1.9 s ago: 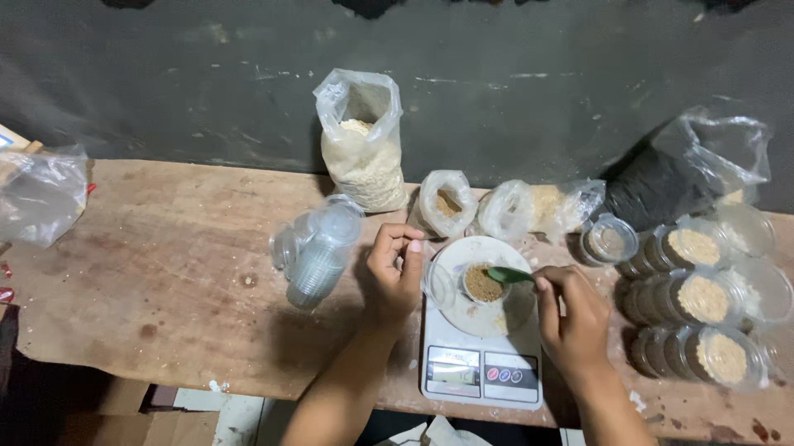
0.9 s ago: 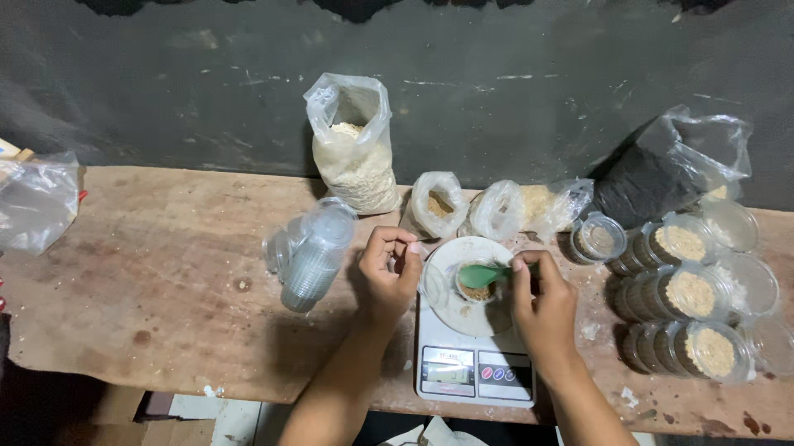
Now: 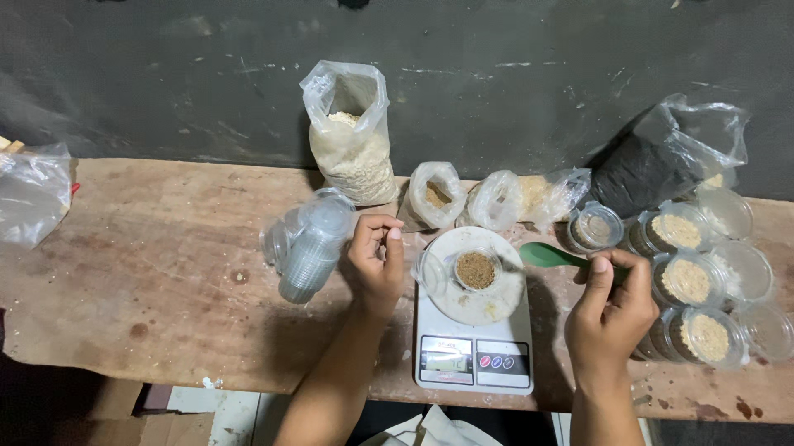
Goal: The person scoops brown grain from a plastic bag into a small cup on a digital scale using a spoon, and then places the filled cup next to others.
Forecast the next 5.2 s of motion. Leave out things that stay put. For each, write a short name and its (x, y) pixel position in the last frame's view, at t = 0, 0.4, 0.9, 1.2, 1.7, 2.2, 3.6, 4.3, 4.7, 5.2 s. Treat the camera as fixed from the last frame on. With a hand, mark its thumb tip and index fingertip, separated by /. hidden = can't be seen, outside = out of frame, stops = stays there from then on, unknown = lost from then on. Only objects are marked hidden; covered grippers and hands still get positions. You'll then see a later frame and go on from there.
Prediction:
green plastic spoon: (558, 258) (506, 266) (487, 272) (488, 269) (498, 260) (460, 175) (495, 265) (505, 262) stops
left hand: (392, 229)/(398, 226) (422, 253)/(423, 242) (431, 255)/(428, 249) (435, 257)/(429, 250) (427, 254)/(422, 247) (399, 242)/(411, 234) (412, 245)/(414, 246) stops
right hand: (607, 260)/(599, 262) (535, 269)/(531, 268) (521, 264)/(509, 269) (521, 253)/(510, 260) (529, 242)/(520, 248) (482, 161)/(477, 162) (524, 257)/(517, 266) (548, 253)/(538, 257) (550, 252)/(540, 255) (543, 254)/(534, 257)

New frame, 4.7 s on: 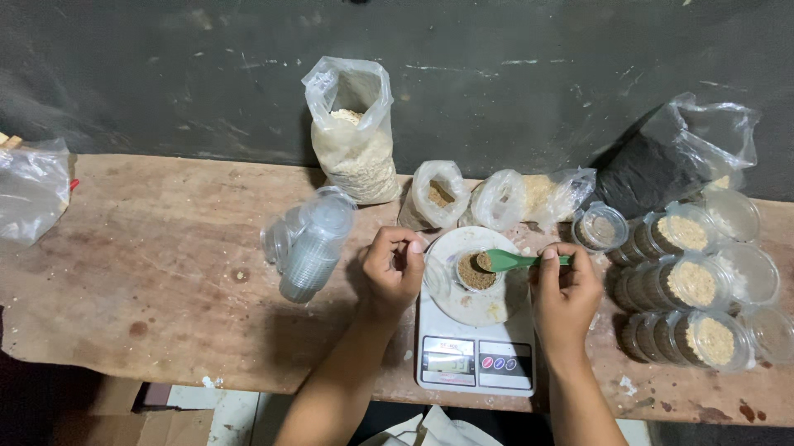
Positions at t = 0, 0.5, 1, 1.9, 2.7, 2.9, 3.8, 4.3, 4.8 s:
green plastic spoon: (511, 260) (509, 260) (511, 261) (511, 260) (462, 181) (489, 190) (501, 265) (608, 250) (561, 245)
left hand: (415, 241)/(419, 241) (416, 242)/(420, 243) (416, 241)/(419, 242) (414, 240)/(418, 241) (408, 241)/(415, 242) (407, 240)/(414, 240) (405, 237)/(416, 240) (382, 237)/(379, 224) (379, 234)/(392, 227)
right hand: (556, 252)/(546, 255) (550, 254)/(540, 257) (549, 254)/(539, 257) (552, 251)/(542, 254) (475, 177)/(475, 178) (526, 180)/(519, 179) (522, 258)/(518, 257) (672, 263)/(662, 267) (614, 248)/(603, 251)

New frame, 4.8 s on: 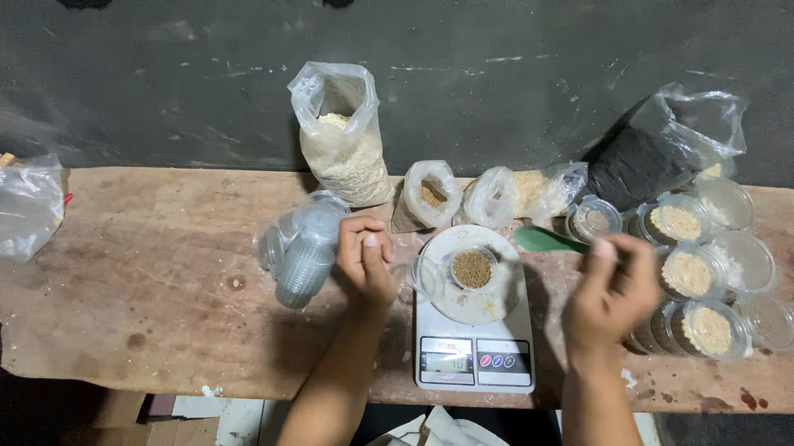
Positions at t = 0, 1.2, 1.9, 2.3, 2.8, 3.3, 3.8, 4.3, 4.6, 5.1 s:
green plastic spoon: (552, 242) (453, 191) stops
small clear lidded cup of brown grain: (471, 268) (476, 275) (477, 298) (477, 298) (474, 268) stops
left hand: (369, 237)/(382, 230) (439, 257)/(450, 237) (472, 294)/(480, 277) (477, 299)/(485, 280) (471, 271)/(467, 249) (484, 297)/(474, 241) (479, 295)/(471, 240) (483, 297)/(474, 241) (472, 285)/(469, 232) (344, 240)/(359, 206)
right hand: (604, 242)/(593, 246) (493, 266)/(489, 257) (490, 297)/(480, 292) (504, 291)/(486, 283) (498, 275)/(489, 258) (505, 228)/(496, 212) (496, 219)/(490, 200) (502, 267)/(486, 255) (505, 264)/(492, 253) (484, 301)/(517, 231)

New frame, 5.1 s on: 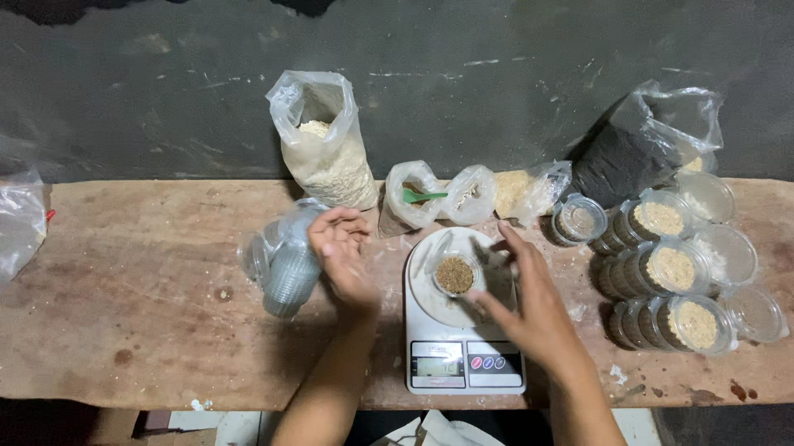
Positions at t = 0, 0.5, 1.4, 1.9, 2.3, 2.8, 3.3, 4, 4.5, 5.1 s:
green plastic spoon: (423, 196) (423, 196) (423, 196) (423, 196) (423, 196) (423, 196) (423, 196) (423, 196) (416, 191) (408, 189)
left hand: (325, 247)/(341, 212) (311, 240)/(316, 221) (308, 245)/(277, 208) (309, 244)/(283, 209) (314, 243)/(292, 209) (319, 240)/(319, 217) (355, 279)/(277, 214) (440, 270)/(431, 254) (386, 233)/(382, 216) (381, 231)/(376, 212)
right hand: (469, 303)/(500, 232) (458, 306)/(479, 225) (558, 267)/(600, 204) (465, 194)/(459, 180) (451, 188)/(440, 172) (562, 240)/(562, 220) (571, 259)/(627, 231) (543, 247)/(539, 234) (427, 186)/(426, 178) (409, 169)/(403, 175)

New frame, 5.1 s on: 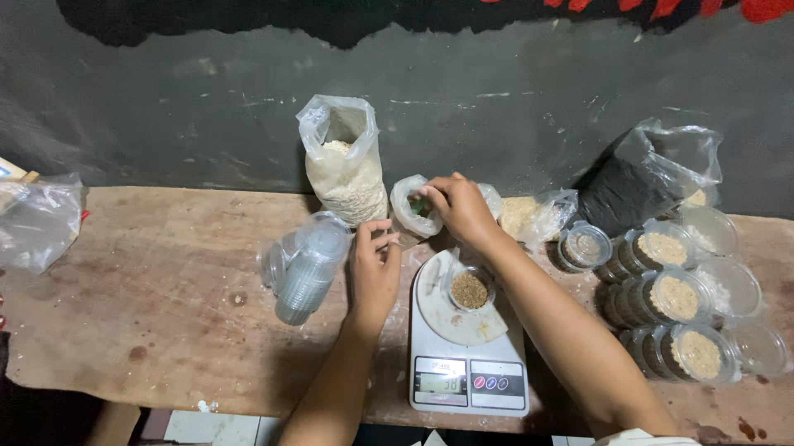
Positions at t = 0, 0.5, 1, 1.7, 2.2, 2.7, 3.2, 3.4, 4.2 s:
green plastic spoon: (421, 202) (435, 196) (478, 212) (510, 281) (511, 287) (481, 291) (489, 285) (504, 285) (476, 296)
right hand: (421, 188)/(415, 194) (461, 172)/(452, 177) (512, 186)/(503, 188) (557, 272)/(540, 270) (563, 278)/(547, 277) (525, 278)/(513, 282) (540, 282)/(526, 282) (555, 285)/(544, 283) (520, 281)/(504, 283)

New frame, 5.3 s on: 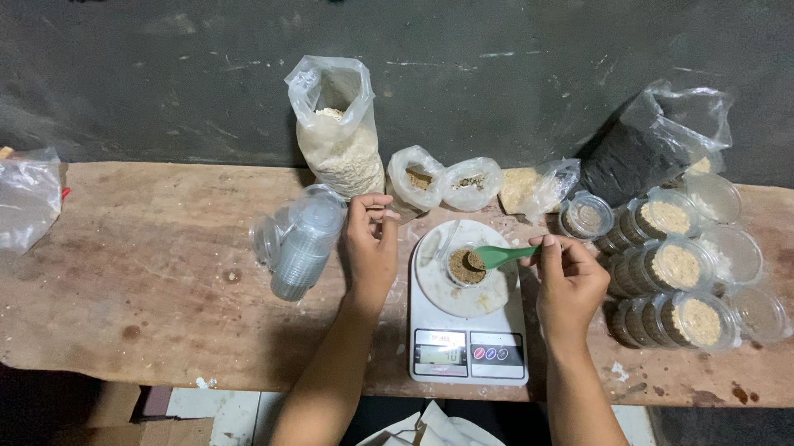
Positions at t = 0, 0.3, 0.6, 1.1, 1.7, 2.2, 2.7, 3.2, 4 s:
green plastic spoon: (502, 254) (502, 252) (508, 216) (452, 157) (496, 254) (457, 155) (440, 153) (430, 180) (430, 180)
small clear lidded cup of brown grain: (466, 265) (466, 265) (466, 265) (466, 265) (466, 265) (466, 265) (466, 265) (472, 268) (487, 272)
left hand: (386, 214)/(386, 204) (387, 214)/(387, 204) (387, 214)/(388, 205) (387, 215)/(388, 205) (388, 216)/(388, 205) (388, 216)/(387, 204) (380, 212)/(378, 205) (447, 252)/(457, 247) (474, 277)/(465, 253)
right hand: (547, 236)/(532, 241) (548, 232)/(529, 237) (551, 198)/(537, 201) (471, 147)/(464, 150) (530, 234)/(518, 239) (493, 144)/(476, 139) (467, 138)/(454, 138) (488, 200)/(483, 191) (507, 270)/(499, 266)

